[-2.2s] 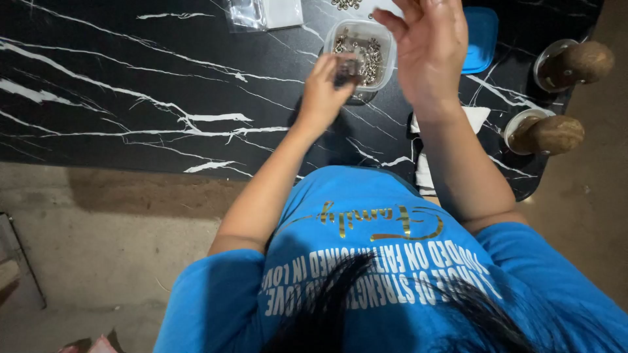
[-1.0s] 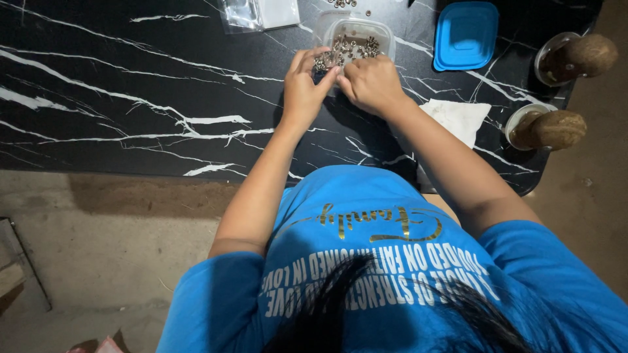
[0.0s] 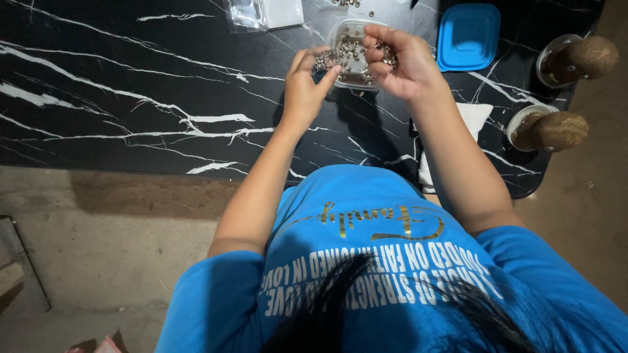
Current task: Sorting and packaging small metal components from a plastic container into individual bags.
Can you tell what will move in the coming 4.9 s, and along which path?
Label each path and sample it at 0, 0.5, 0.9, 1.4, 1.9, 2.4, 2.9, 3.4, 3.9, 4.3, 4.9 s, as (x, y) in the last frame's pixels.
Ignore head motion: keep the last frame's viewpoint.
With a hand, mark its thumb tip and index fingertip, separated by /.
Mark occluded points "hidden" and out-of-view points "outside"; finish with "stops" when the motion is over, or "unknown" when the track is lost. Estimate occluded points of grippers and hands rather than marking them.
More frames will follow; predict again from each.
small clear cup of metal parts: (325, 62) (325, 63) (334, 62) (339, 66) stops
handful of small metal parts: (388, 54) (394, 51) (400, 61) (397, 51) (394, 39) (393, 58) (397, 51) (401, 44) (405, 37) (406, 34) (408, 30)
left hand: (339, 69)/(328, 49) (340, 69)/(329, 50) (346, 71)/(336, 49) (350, 76)/(341, 52) (349, 77)/(338, 54) (349, 77)/(339, 53) (349, 78)/(339, 54) (345, 78)/(336, 56) (348, 79)/(340, 56) stops
right hand: (384, 30)/(371, 32) (399, 15)/(378, 31) (388, 34)/(376, 29) (377, 36)/(362, 18) (396, 30)/(385, 22) (388, 35)/(372, 21) (399, 14)/(390, 7) outside (398, 18)/(383, 18) (371, 42)/(356, 18) (405, 25)/(401, 9)

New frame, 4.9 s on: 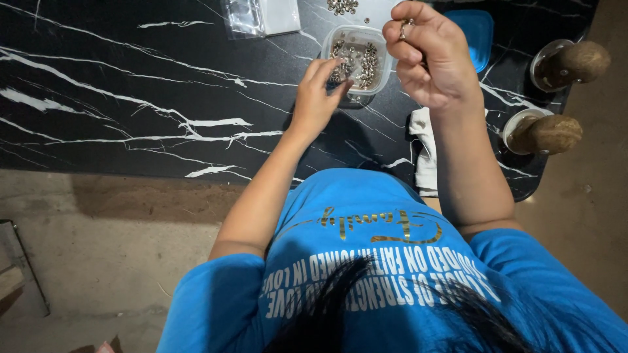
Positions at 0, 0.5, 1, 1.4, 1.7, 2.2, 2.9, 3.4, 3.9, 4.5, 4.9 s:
handful of small metal parts: (408, 34) (385, 38) (391, 37) (395, 37) (399, 37) (406, 45) (401, 53) (398, 59) (404, 63) (402, 40) (405, 63)
right hand: (405, 30)/(401, 14) (388, 22)/(376, 15) (388, 13)/(375, 12) (398, 21)/(391, 30) (372, 33)/(367, 29) (402, 26)/(394, 16) (393, 31)/(387, 36) (389, 33)/(372, 20) (392, 32)/(384, 23) (384, 38)/(376, 31) (392, 36)/(378, 20)

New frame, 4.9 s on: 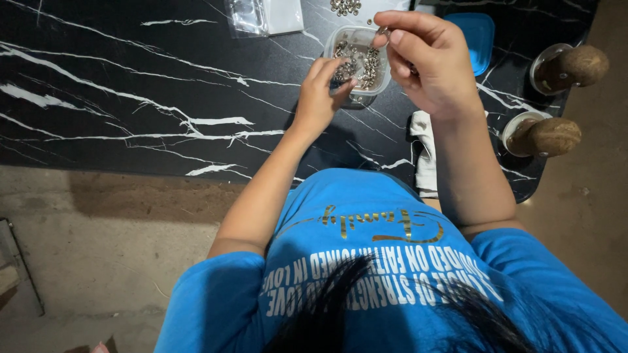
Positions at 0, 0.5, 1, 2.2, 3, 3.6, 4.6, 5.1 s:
handful of small metal parts: (408, 63) (404, 60) (411, 45) hidden (404, 65) hidden (413, 43) (411, 42)
right hand: (396, 35)/(382, 19) (392, 30)/(380, 20) (412, 21)/(402, 12) (392, 27)/(378, 33) (398, 27)/(389, 28) (377, 34)/(368, 25) (413, 18)/(399, 12) (419, 23)/outside

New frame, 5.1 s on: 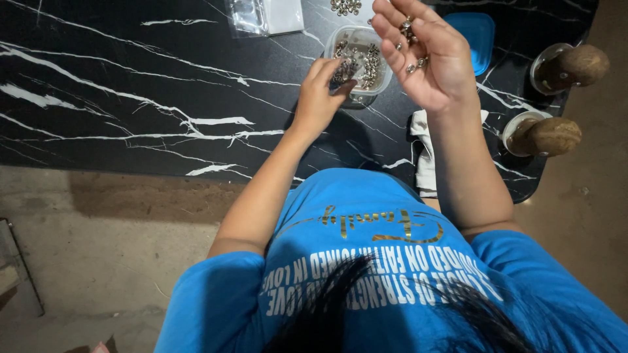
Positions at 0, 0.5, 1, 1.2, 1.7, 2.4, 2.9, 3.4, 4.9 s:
handful of small metal parts: (411, 41) (408, 48) (405, 54) (403, 57) (399, 31) (396, 7) (411, 46) hidden (402, 53)
right hand: (420, 22)/outside (397, 25)/(386, 32) (395, 26)/(373, 22) (402, 30)/(374, 21) (400, 2)/(398, 10) outside (421, 14)/(406, 16) (393, 29)/(390, 37) (401, 36)/(385, 27)

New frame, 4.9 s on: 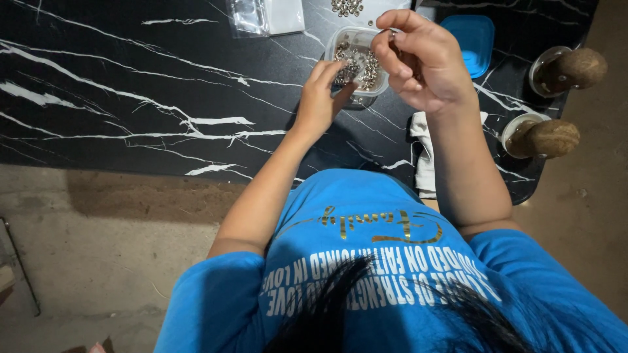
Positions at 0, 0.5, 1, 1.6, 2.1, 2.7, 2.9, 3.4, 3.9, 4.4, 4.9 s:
handful of small metal parts: (402, 51) (404, 48) (405, 45) (405, 42) (405, 42) (404, 42) (404, 49) (405, 50) (406, 50) (400, 48) (392, 43)
right hand: (401, 34)/(385, 25) (378, 43)/(372, 38) (405, 33)/(397, 18) (414, 23)/(401, 25) (389, 30)/(377, 29) (422, 24)/outside (417, 25)/(399, 4) (378, 41)/(366, 27) (426, 19)/(400, 1) (429, 6)/(423, 10) (409, 21)/(409, 3)

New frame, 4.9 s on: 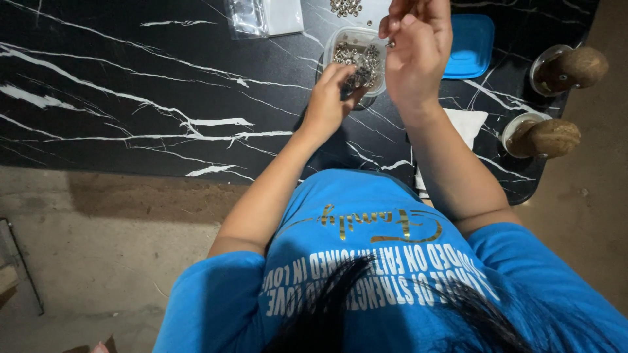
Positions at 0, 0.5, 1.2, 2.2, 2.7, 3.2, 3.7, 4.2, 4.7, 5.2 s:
small clear cup of metal parts: (358, 77) (361, 77) (335, 65) (327, 65) (330, 63) (335, 65) (338, 66) stops
handful of small metal parts: (392, 42) (399, 26) hidden hidden hidden hidden hidden hidden hidden hidden
handful of small metal parts: hidden hidden hidden hidden (382, 42) (385, 40) (392, 37) (386, 34) (390, 42) (394, 50)
left hand: (360, 92)/(356, 68) (364, 92)/(354, 71) (347, 77)/(336, 54) (337, 74)/(326, 52) (342, 73)/(331, 51) (343, 76)/(334, 54) (344, 79)/(337, 54) (346, 79)/(338, 55) stops
right hand: (409, 20)/(410, 2) (434, 8)/outside (424, 10)/outside (347, 63)/(340, 51) (392, 31)/(387, 32) (392, 30)/(387, 29) (373, 37)/(370, 34) (397, 21)/(387, 25) (377, 29)/(373, 33) (402, 28)/(387, 19)

